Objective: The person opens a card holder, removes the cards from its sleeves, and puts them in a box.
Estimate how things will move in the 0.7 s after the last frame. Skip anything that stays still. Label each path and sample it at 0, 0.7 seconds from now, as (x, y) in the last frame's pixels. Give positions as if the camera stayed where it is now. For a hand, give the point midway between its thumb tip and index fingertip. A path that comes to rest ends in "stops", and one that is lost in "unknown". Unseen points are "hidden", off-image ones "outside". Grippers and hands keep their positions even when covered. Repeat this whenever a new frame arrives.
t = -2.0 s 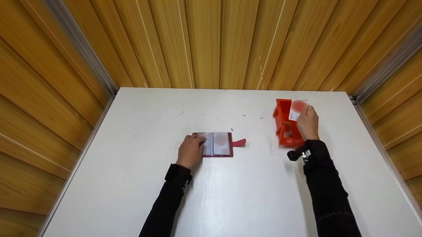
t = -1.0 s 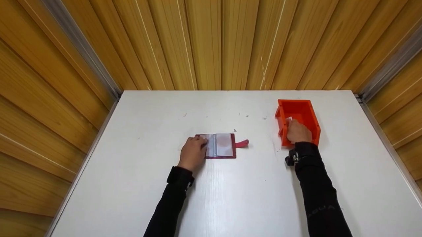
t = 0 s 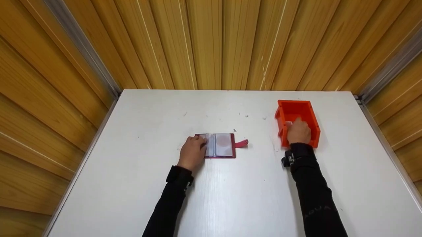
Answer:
right hand: (296, 125) (290, 109)

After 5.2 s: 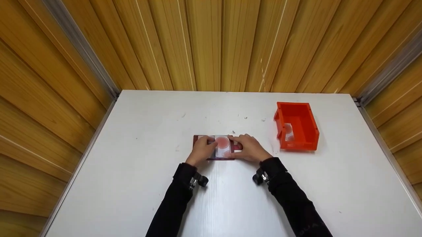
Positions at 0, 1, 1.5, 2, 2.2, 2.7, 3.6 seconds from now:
white card with red circles: (223, 146) (219, 146) (200, 135) (203, 131) (204, 132) (214, 137) (237, 125)
left hand: (219, 144) (215, 148) (197, 140) (200, 137) (201, 137) (211, 141) (210, 146)
right hand: (231, 148) (232, 149) (231, 149) (231, 149) (231, 145) (222, 138) (242, 127)

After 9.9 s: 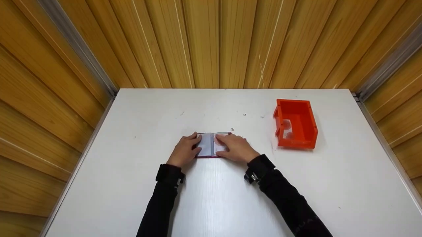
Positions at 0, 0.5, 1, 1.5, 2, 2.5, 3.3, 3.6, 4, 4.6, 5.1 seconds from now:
white card with red circles: (220, 144) (220, 144) (220, 144) (222, 144) (222, 144) (210, 141) (212, 129) (212, 129) (218, 132) (219, 134) (245, 123)
left hand: (204, 144) (204, 144) (216, 145) (219, 140) (219, 147) (208, 143) (209, 132) (210, 133) (216, 136) (218, 139) (211, 142)
right hand: (220, 146) (229, 145) (229, 145) (229, 145) (229, 145) (229, 146) (229, 146) (230, 137) (225, 130) (227, 132) (254, 121)

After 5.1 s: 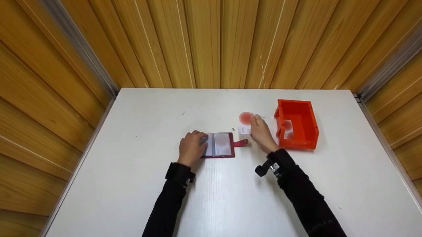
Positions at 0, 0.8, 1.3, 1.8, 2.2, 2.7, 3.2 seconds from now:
white card with red circles: (246, 123) (299, 115) (289, 121) (288, 121) (287, 123) (287, 123) hidden
right hand: (254, 121) (308, 114) (292, 123) (293, 123) (293, 123) (294, 123) (278, 110)

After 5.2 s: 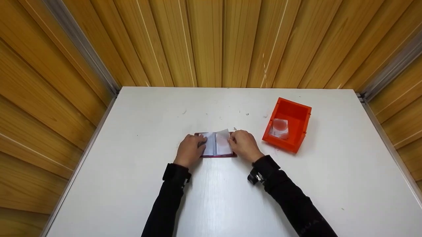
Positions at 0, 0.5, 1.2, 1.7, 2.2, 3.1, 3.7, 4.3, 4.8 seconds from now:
white card with red circles: hidden hidden (223, 143) (223, 143) (223, 143) (224, 143) (215, 142) (211, 133) (215, 129)
left hand: (209, 144) (204, 134) (208, 143) (207, 143) (218, 142) (221, 146) (212, 144) (209, 136) (212, 132)
right hand: (233, 144) (222, 144) (223, 146) (231, 146) stops

